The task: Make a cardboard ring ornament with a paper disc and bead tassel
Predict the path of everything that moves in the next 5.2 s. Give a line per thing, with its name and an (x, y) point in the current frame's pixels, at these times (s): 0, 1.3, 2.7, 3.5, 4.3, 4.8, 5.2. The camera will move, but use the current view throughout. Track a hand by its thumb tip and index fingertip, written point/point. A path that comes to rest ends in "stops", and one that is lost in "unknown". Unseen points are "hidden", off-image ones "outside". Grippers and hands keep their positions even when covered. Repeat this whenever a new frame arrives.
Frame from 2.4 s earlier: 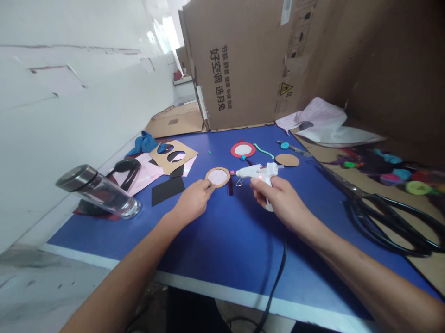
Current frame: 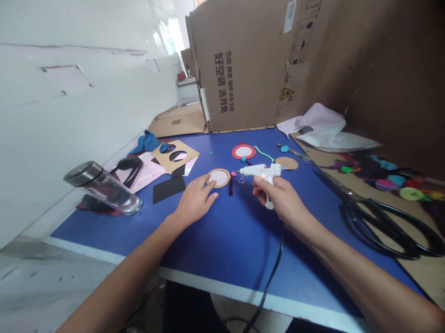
white hot glue gun: (266, 174) (268, 183) (275, 211) stops
dark tassel with pink bead: (231, 184) (231, 184) (226, 171) (227, 172) (231, 179) stops
left hand: (216, 193)/(217, 184) (214, 179)/(214, 170) (210, 181)/(212, 174) (210, 182)/(212, 175) (209, 181)/(211, 173) (209, 184)/(210, 172) (210, 181)/(209, 169)
right hand: (252, 176)/(254, 193) (255, 184)/(256, 193) (231, 179)/(227, 179) (233, 182)/(231, 185) (241, 175)/(235, 178) (269, 172)/(263, 173) (272, 170)/(265, 173)

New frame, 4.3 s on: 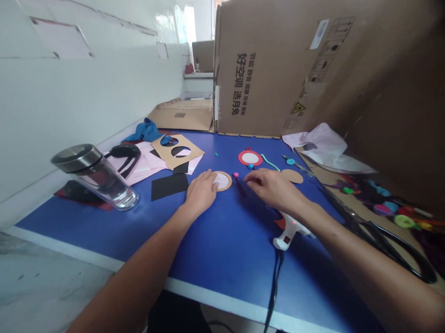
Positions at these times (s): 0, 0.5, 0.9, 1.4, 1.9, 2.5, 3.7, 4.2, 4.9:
left hand: (214, 183)/(217, 175) (214, 186)/(215, 173) (215, 183)/(215, 171) (203, 178)/(203, 165) (211, 183)/(210, 170) (218, 187)/(216, 171) (197, 182)/(208, 174) (198, 184)/(210, 179) (199, 181)/(212, 172)
right hand: (252, 182)/(244, 184) (282, 183)/(274, 183) (286, 182)/(277, 183) (290, 178)/(281, 178) (289, 181)/(281, 181) (289, 182)/(280, 183) (288, 186)/(282, 186) stops

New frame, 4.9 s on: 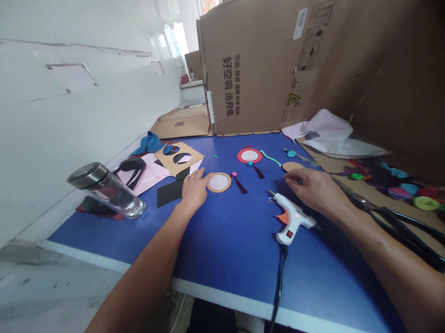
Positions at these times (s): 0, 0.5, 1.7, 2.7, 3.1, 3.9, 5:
left hand: (200, 184)/(213, 174) (201, 185)/(213, 176) (199, 185)/(210, 181) (213, 187)/(218, 179) stops
right hand: (288, 180)/(283, 180) (289, 180)/(282, 180) (289, 179)/(283, 180) (290, 179)/(284, 180) (290, 178)/(284, 180) (290, 179)/(284, 179) (241, 179)/(240, 177)

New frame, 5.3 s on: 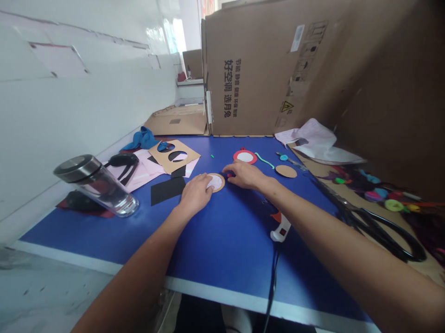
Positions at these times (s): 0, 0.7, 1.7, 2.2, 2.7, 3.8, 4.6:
dark tassel with pink bead: (229, 176) (234, 177) (244, 181) stops
left hand: (211, 187)/(213, 179) (215, 188)/(217, 180) (201, 181)/(205, 173) (195, 186)/(209, 178) (195, 186)/(208, 181) (199, 185)/(212, 177) (203, 185)/(213, 180)
right hand: (229, 178)/(223, 172) (235, 176)/(230, 176) (287, 175)/(278, 173) stops

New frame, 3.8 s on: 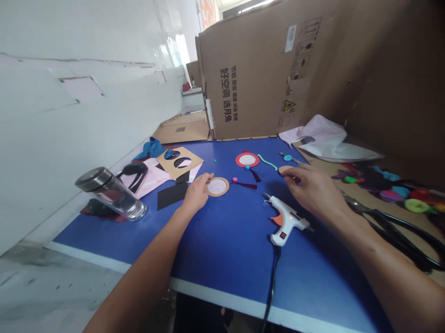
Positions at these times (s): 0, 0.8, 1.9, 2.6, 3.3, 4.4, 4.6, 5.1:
left hand: (202, 190)/(214, 181) (205, 189)/(215, 184) (206, 189)/(216, 183) (207, 189)/(216, 183) (203, 189)/(215, 181) (194, 199)/(207, 190) stops

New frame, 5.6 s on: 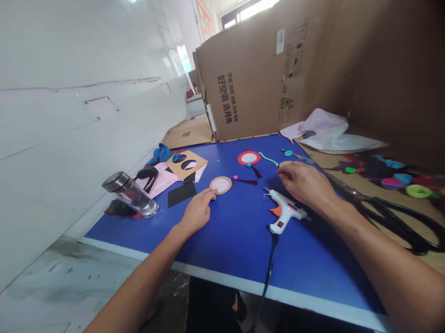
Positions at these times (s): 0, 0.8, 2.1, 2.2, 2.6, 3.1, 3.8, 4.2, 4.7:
left hand: (204, 207)/(219, 196) (207, 210)/(221, 204) (211, 207)/(224, 205) (213, 207)/(225, 205) (206, 207)/(219, 202) (213, 187)/(219, 182) (215, 187)/(220, 181) stops

